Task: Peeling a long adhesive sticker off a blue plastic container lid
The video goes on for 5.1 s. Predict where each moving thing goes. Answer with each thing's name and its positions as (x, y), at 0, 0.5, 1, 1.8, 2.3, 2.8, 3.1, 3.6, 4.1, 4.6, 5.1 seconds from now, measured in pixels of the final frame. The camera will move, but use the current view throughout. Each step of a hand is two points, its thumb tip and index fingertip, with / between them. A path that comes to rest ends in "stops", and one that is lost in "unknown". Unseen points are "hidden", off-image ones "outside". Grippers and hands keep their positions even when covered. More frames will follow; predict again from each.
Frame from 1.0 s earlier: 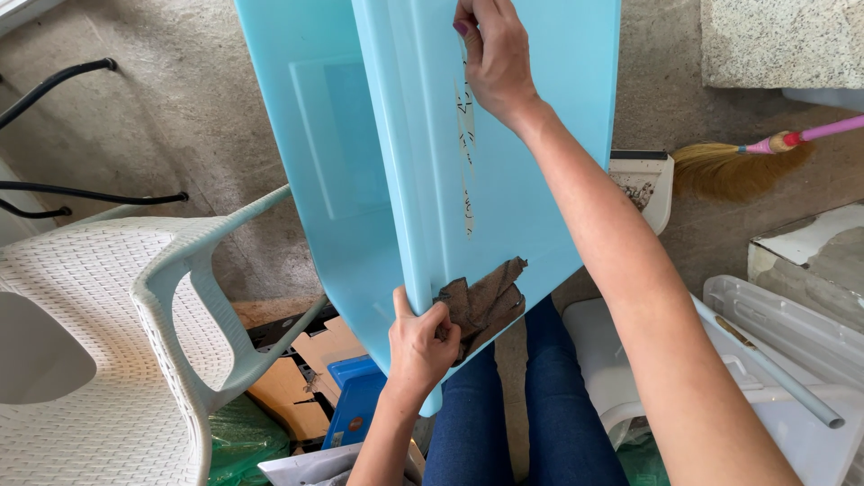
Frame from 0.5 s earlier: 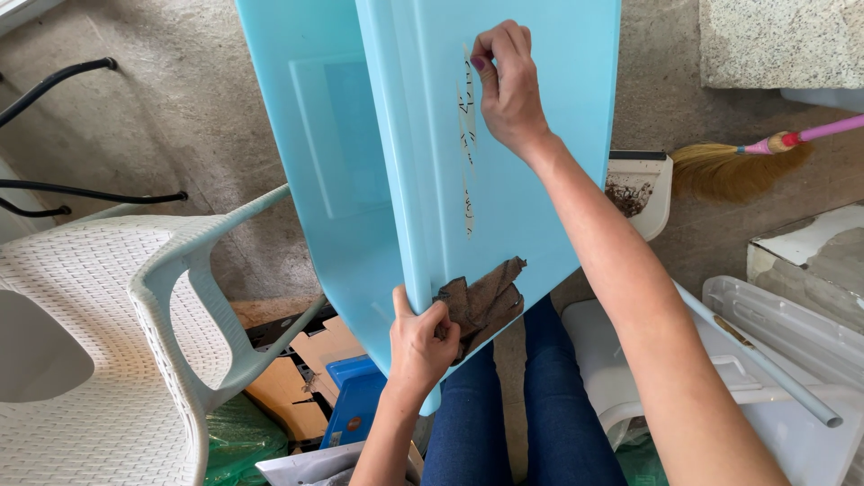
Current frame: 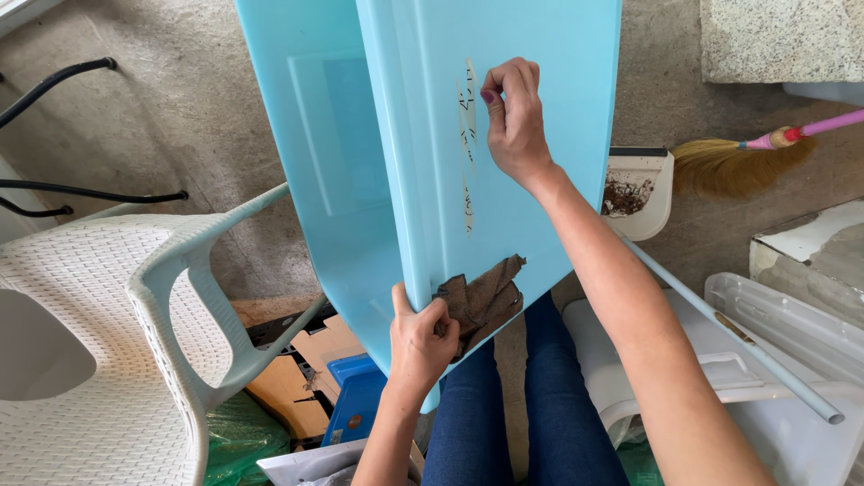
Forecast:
large light blue plastic container: (432, 162) (428, 161) (431, 165) (430, 167) (432, 167) (436, 164) (441, 162) (483, 165) (474, 153) (461, 146) (460, 147)
strip of whitish sticker: (471, 77) (466, 77) (471, 75) (476, 102) (486, 122) (489, 202) (536, 174) (667, 245) (649, 244) (646, 232) hidden
left hand: (444, 324)/(442, 327) (438, 313)/(435, 328) (445, 323)/(443, 326) (445, 324)/(443, 328) (449, 314)/(445, 331) (441, 313)/(440, 328) (440, 310)/(440, 328) (446, 318)/(445, 331) (428, 318)/(433, 329) stops
right hand: (493, 92)/(485, 93) (484, 142)/(493, 115) (476, 63)/(471, 65) (483, 110)/(482, 110) (498, 130)/(492, 139) (508, 208)/(497, 208) (593, 203)/(539, 181) (642, 225)/(658, 238) (656, 229)/(642, 242) (645, 228)/(645, 231) (633, 233)/(660, 220)

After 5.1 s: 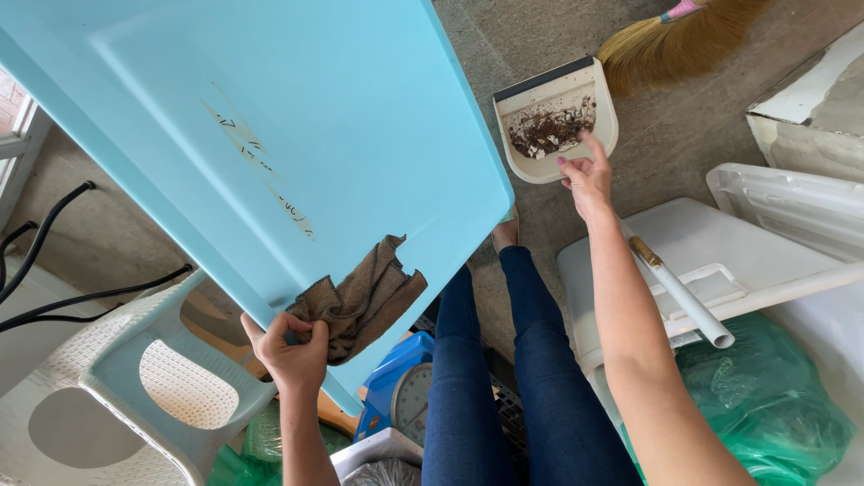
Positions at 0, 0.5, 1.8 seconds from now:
right hand: (558, 158)/(584, 130) (568, 174)/(561, 160) (582, 161)/(580, 163)

